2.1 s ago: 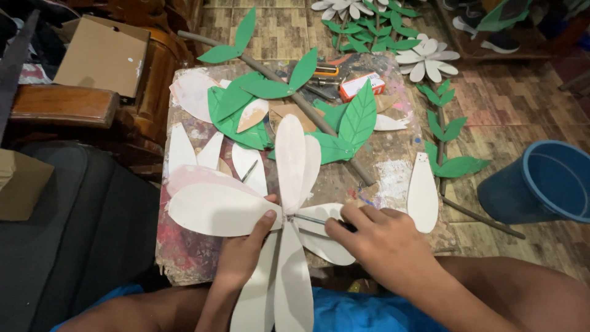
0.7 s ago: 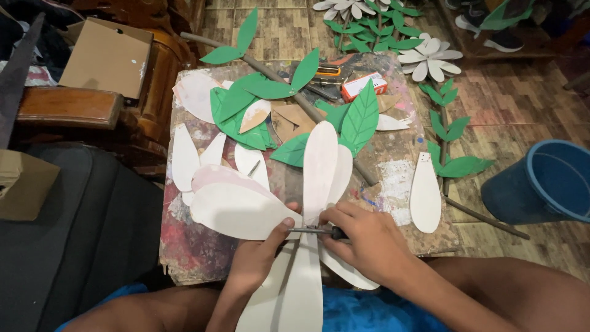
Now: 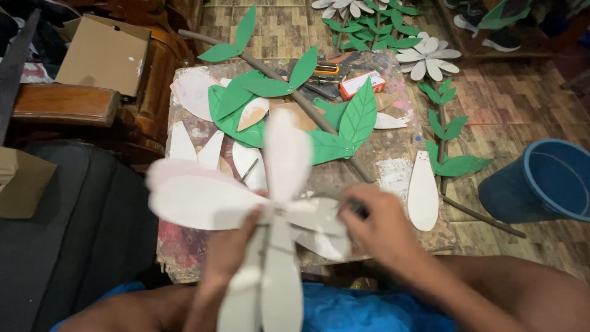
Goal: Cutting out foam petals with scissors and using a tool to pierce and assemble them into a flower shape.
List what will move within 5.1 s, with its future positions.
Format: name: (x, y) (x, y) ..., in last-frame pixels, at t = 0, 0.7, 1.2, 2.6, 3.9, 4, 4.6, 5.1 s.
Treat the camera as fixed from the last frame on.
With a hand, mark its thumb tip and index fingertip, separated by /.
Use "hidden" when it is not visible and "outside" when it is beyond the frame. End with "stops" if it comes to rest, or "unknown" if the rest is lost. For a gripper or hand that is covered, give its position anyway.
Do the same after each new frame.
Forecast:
black-handled screwdriver with thin shaft: (356, 208) (344, 210) (418, 169) (352, 257) (356, 245) (372, 214) (340, 195) (364, 208)
black-handled screwdriver with flat tip: (249, 171) (249, 171) (249, 171) (249, 171) (249, 171) (247, 163) (232, 116) (315, 225)
white petal with orange back: (281, 152) (292, 156) (388, 93) (296, 172) stops
white petal with striped back: (281, 277) (258, 279) (303, 200) (251, 273) (251, 273) (251, 273) (251, 273) (260, 285)
joined pair of white petals: (276, 210) (275, 211) (345, 143) (277, 216) stops
pink and white four-petal layer: (272, 212) (267, 218) (259, 204) (270, 222) stops
left hand: (257, 207)/(265, 195) (248, 220)/(247, 203) (248, 209)/(248, 224) (315, 268)/(318, 265) (300, 258)/(296, 256) (262, 177)/(272, 182) (234, 117)/(237, 109) (281, 233)/(270, 221)
right hand: (346, 213)/(339, 208) (322, 229)/(344, 229) (389, 180)/(396, 183) (343, 282)/(333, 274) (353, 257)/(358, 250) (376, 244)/(377, 217) (338, 204)/(346, 195) (319, 241)/(318, 226)

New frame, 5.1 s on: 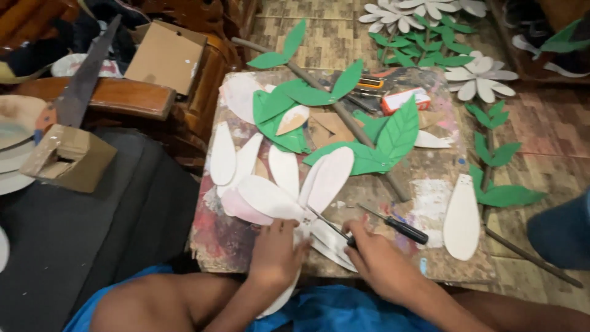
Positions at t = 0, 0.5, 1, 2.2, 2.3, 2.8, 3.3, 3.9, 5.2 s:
black-handled screwdriver with flat tip: (343, 235) (342, 243) (351, 248) (352, 264) (352, 257) (336, 240) (335, 240) (338, 236) (339, 232)
white petal with striped back: (282, 286) (277, 277) (272, 267) (270, 270) (270, 270) (285, 267) stops
left hand: (308, 238)/(298, 225) (313, 245)/(298, 226) (313, 239)/(310, 216) (344, 265)/(337, 268) (344, 262)/(333, 243) (307, 242)/(291, 211) (308, 243)/(300, 213) stops
right hand: (346, 252)/(346, 236) (345, 256)/(339, 239) (349, 258)/(344, 241) (346, 274)/(350, 271) (344, 267)/(347, 267) (338, 249)/(326, 227) (332, 246)/(320, 225) (335, 241)/(323, 224) (344, 241)/(329, 226)

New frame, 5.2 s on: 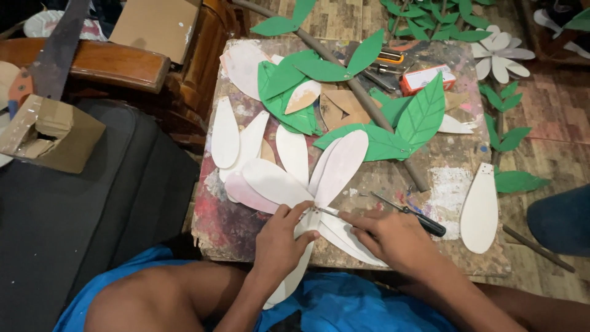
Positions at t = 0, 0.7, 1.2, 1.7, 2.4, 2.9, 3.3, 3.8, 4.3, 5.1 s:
black-handled screwdriver with flat tip: (350, 221) (345, 231) (340, 233) (338, 238) (338, 238) (330, 233) (343, 238) (333, 234) (338, 234) (343, 235)
right hand: (356, 232)/(340, 215) (350, 247)/(341, 218) (349, 253)/(339, 222) (345, 262)/(333, 223) (342, 260)/(334, 225) (335, 247)/(330, 225) (337, 237)/(328, 229) (332, 248)/(329, 222) (335, 249)/(332, 223) (336, 252)/(335, 223)

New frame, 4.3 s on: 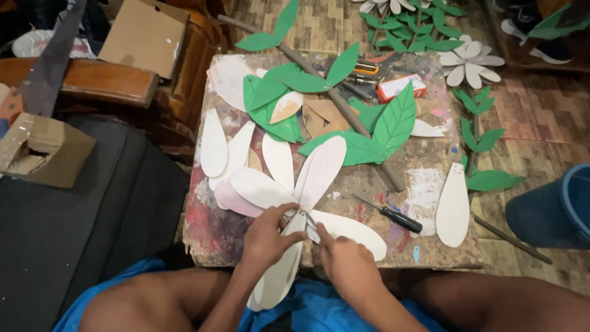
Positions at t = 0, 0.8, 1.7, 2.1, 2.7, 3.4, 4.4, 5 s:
black-handled screwdriver with flat tip: (323, 235) (328, 236) (337, 241) (337, 240) (342, 238) (334, 240) stops
left hand: (307, 234)/(298, 206) (306, 233)/(297, 207) (272, 220)/(287, 209) (301, 221)/(305, 211) (297, 239)/(298, 228) (307, 252)/(303, 256) (301, 218)/(300, 208) (299, 214)/(299, 212)
right hand: (321, 249)/(317, 224) (322, 252)/(319, 225) (335, 246)/(325, 225) (333, 245)/(325, 224) (338, 239)/(334, 231) (331, 240)/(338, 255) (330, 248)/(334, 235) (326, 241)/(332, 244)

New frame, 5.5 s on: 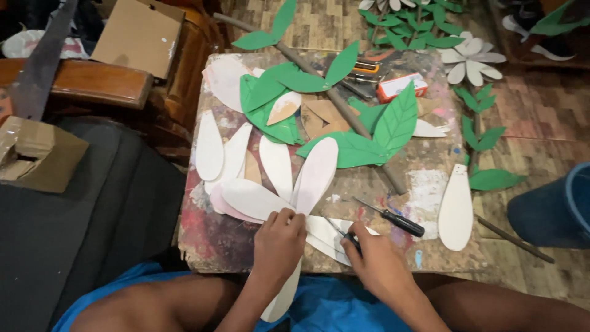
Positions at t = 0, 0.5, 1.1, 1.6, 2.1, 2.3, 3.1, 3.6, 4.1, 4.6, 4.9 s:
black-handled screwdriver with flat tip: (348, 238) (339, 239) (335, 245) (331, 244) (326, 249) (312, 243) (365, 215) (377, 217) (381, 219) (384, 235) (398, 245)
white petal with orange back: (316, 173) (320, 179) (319, 180) (320, 180) (320, 179) (319, 178) (353, 186) (363, 189) (371, 190) (382, 200) (410, 216)
white petal with striped back: (286, 277) (277, 279) (278, 283) (276, 281) (275, 280) (273, 281) (296, 302) (303, 306) (309, 303) (317, 293) (306, 316)
joined pair of white petals: (297, 217) (296, 221) (297, 222) (297, 223) (296, 223) (296, 221) (298, 229) stops
left hand: (301, 222)/(300, 221) (302, 239)/(290, 229) (301, 238)/(292, 230) (301, 241)/(294, 229) (299, 238)/(292, 229) (298, 237)/(298, 220) (318, 253)/(333, 259) (342, 271)/(348, 273) (338, 271)/(339, 278) (347, 295)/(349, 289) (339, 272)/(339, 260)
right hand: (345, 241)/(353, 241) (339, 248)/(330, 230) (337, 253)/(325, 239) (335, 252)/(319, 238) (325, 255)/(313, 236) (313, 245)/(303, 228) (350, 219)/(360, 235) (357, 218)/(377, 236) (368, 218)/(382, 240) (387, 222)/(363, 223) (394, 236)/(358, 245)

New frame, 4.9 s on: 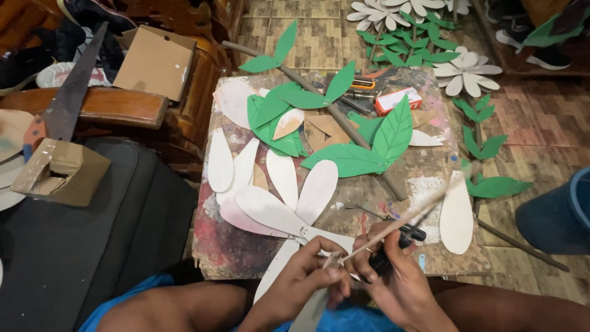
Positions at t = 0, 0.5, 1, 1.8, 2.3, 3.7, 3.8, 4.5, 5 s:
black-handled screwdriver with flat tip: (396, 243) (424, 219) (413, 266) (385, 250) (396, 248) (368, 286) (367, 287) (352, 279) (423, 222)
white petal with orange back: (406, 216) (434, 246) (416, 220) (357, 223) (375, 217) (311, 219) (311, 219) (284, 205) (256, 194)
white petal with striped back: (312, 309) (302, 300) (225, 250) (273, 257) (274, 188) stops
left hand: (341, 270)/(342, 260) (331, 268)/(329, 254) (254, 217)/(218, 203) (258, 216)/(266, 212) (307, 243)/(289, 226) (317, 238)/(319, 229) (316, 237)/(317, 231) (292, 230)/(291, 234) (259, 215)/(255, 218)
right hand: (393, 235)/(360, 245) (375, 253)/(364, 252) (397, 243)/(379, 248) (361, 250)/(370, 251) (372, 242)/(384, 248) (344, 277)/(344, 273) (342, 279)/(342, 275) (331, 283)/(333, 292) (399, 226)/(410, 202)

